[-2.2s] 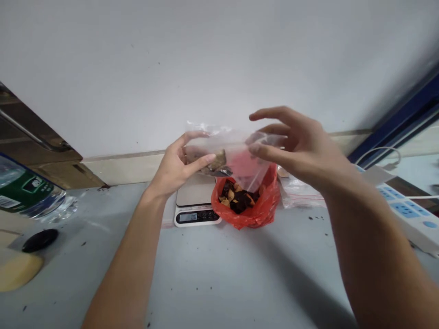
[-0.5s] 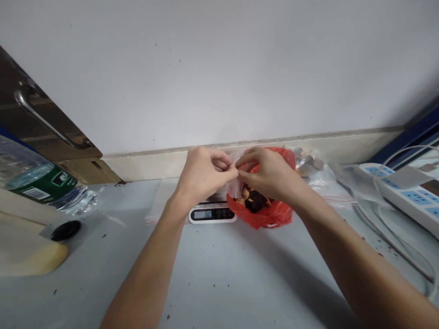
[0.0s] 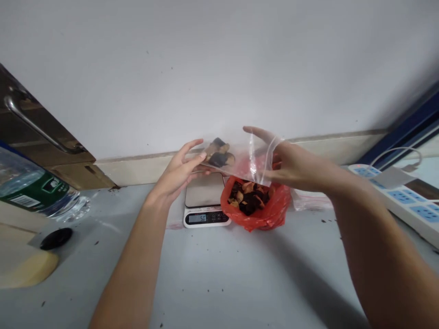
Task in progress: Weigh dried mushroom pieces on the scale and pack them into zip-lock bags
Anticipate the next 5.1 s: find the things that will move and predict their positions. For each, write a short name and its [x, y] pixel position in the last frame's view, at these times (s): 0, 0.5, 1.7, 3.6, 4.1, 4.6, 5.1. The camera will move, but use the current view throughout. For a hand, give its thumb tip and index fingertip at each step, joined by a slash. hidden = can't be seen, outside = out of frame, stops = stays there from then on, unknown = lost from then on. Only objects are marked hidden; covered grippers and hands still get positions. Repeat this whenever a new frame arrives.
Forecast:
clear zip-lock bag: [237, 157] [247, 161] [133, 207] [171, 206] stops
clear zip-lock bag: [346, 186] [346, 186] [346, 186] [346, 186] [294, 175] [224, 161] [204, 184]
left hand: [208, 153]/[204, 140] [231, 148]/[231, 142] [147, 187]/[145, 194] [243, 175]/[243, 159] [246, 155]/[245, 139] [199, 137]/[191, 146] [217, 175]/[213, 180]
right hand: [251, 176]/[239, 133] [280, 176]/[282, 176] [156, 220]/[158, 225] [321, 171]/[327, 166] unknown

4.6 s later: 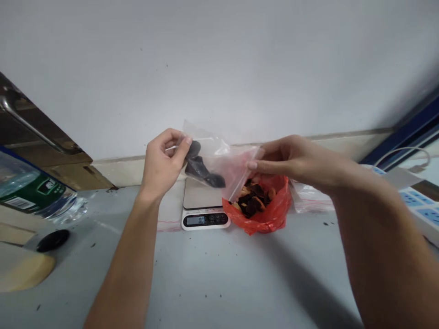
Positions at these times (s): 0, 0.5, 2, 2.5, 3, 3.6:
clear zip-lock bag: [219, 164] [203, 187] [208, 182] [229, 149] [240, 165] [242, 140]
left hand: [195, 138]/[188, 147] [215, 177]/[211, 182] [208, 179]/[211, 187] [201, 155]/[199, 142] [220, 146]/[212, 138] [208, 138]/[203, 134]
right hand: [242, 168]/[252, 172] [210, 180]/[237, 183] [235, 172]/[233, 174] [240, 167]/[238, 128] [289, 179]/[296, 188] [258, 157]/[263, 160]

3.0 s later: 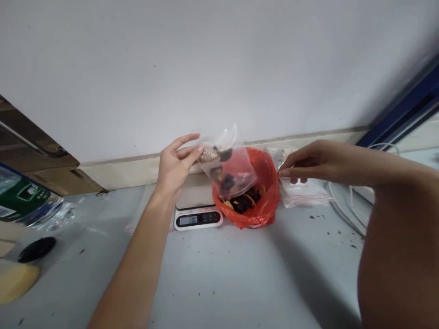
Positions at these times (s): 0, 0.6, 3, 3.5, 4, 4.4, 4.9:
clear zip-lock bag: [228, 164] [228, 140] [154, 221] stops
clear zip-lock bag: hidden hidden [299, 173] [258, 167] [205, 176] [205, 186] [203, 191]
left hand: [210, 146]/[203, 139] [197, 139]/[193, 135] [233, 173]/[239, 184] [229, 150]/[224, 133] [185, 149]/[179, 157] [205, 169]/[199, 173] [211, 191]/[209, 205]
right hand: [275, 176]/[283, 184] [246, 156]/[252, 158] [299, 170]/[307, 168] [257, 173]/[258, 154] [220, 189]/[241, 190] [211, 184]/[236, 185] [203, 193]/[220, 194]

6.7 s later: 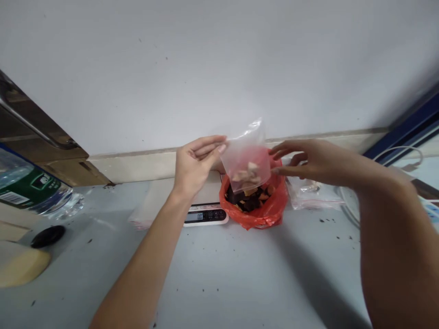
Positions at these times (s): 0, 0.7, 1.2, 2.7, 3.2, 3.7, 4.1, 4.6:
clear zip-lock bag: [246, 157] [231, 158] [140, 190] [151, 209] stops
clear zip-lock bag: hidden hidden hidden [305, 181] [332, 148] [209, 169] [188, 178] [191, 186]
left hand: [230, 145]/[225, 140] [217, 141]/[214, 143] [140, 168]/[138, 176] [230, 175]/[241, 170] [247, 166]/[251, 153] [192, 142]/[184, 153] [173, 159]/[168, 149] [209, 194]/[207, 199]
right hand: [268, 169]/[266, 162] [241, 159]/[253, 151] [165, 181]/[162, 184] unknown

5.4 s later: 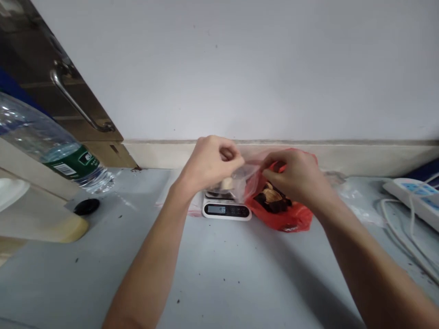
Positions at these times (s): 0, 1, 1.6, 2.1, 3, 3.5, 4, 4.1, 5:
clear zip-lock bag: [237, 181] [242, 162] [329, 162] [322, 133] [160, 186] [176, 188] [193, 195] stops
left hand: [234, 161]/[237, 166] [222, 149]/[223, 146] [284, 143]/[276, 120] [267, 116]/[254, 107] [163, 164]/[158, 170] [192, 191]/[196, 175] [218, 173]/[222, 165] [241, 171]/[246, 168] [263, 179]/[272, 166]
right hand: [269, 175]/[260, 177] [245, 179]/[246, 138] [334, 180]/[324, 172] [297, 166]/[312, 173] [174, 196]/[174, 198] [181, 213]/[176, 212] [273, 179]/[280, 189] [283, 177]/[276, 176] [281, 188]/[281, 200]

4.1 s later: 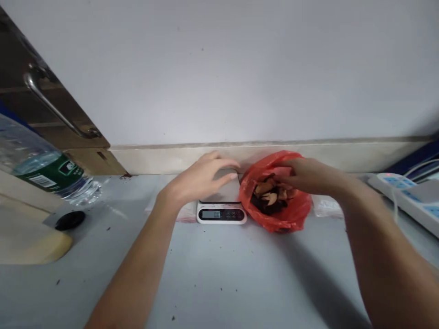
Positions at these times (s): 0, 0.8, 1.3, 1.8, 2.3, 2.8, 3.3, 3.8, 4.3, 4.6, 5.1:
clear zip-lock bag: hidden hidden [344, 191] [344, 184] [324, 151] [240, 173] [234, 182] [235, 180] [229, 177] [245, 170] [264, 147]
left hand: [234, 174]/[239, 170] [256, 182]/[265, 167] [266, 178]/[269, 167] [294, 197]/[289, 204] [280, 165]/[271, 152] [218, 160]/[207, 137] [240, 184]/[234, 198] [240, 184]/[237, 202] [218, 169]/[218, 180] [243, 171]/[246, 180] [233, 134]/[219, 127]
right hand: [276, 178]/[269, 178] [274, 189]/[275, 202] [313, 160]/[307, 165] [343, 170]/[343, 167] [286, 165]/[286, 158] [259, 182]/[279, 192] [236, 184]/[254, 187] [231, 182]/[250, 186] [245, 168]/[269, 168] [248, 184]/[240, 184] [287, 170]/[270, 148]

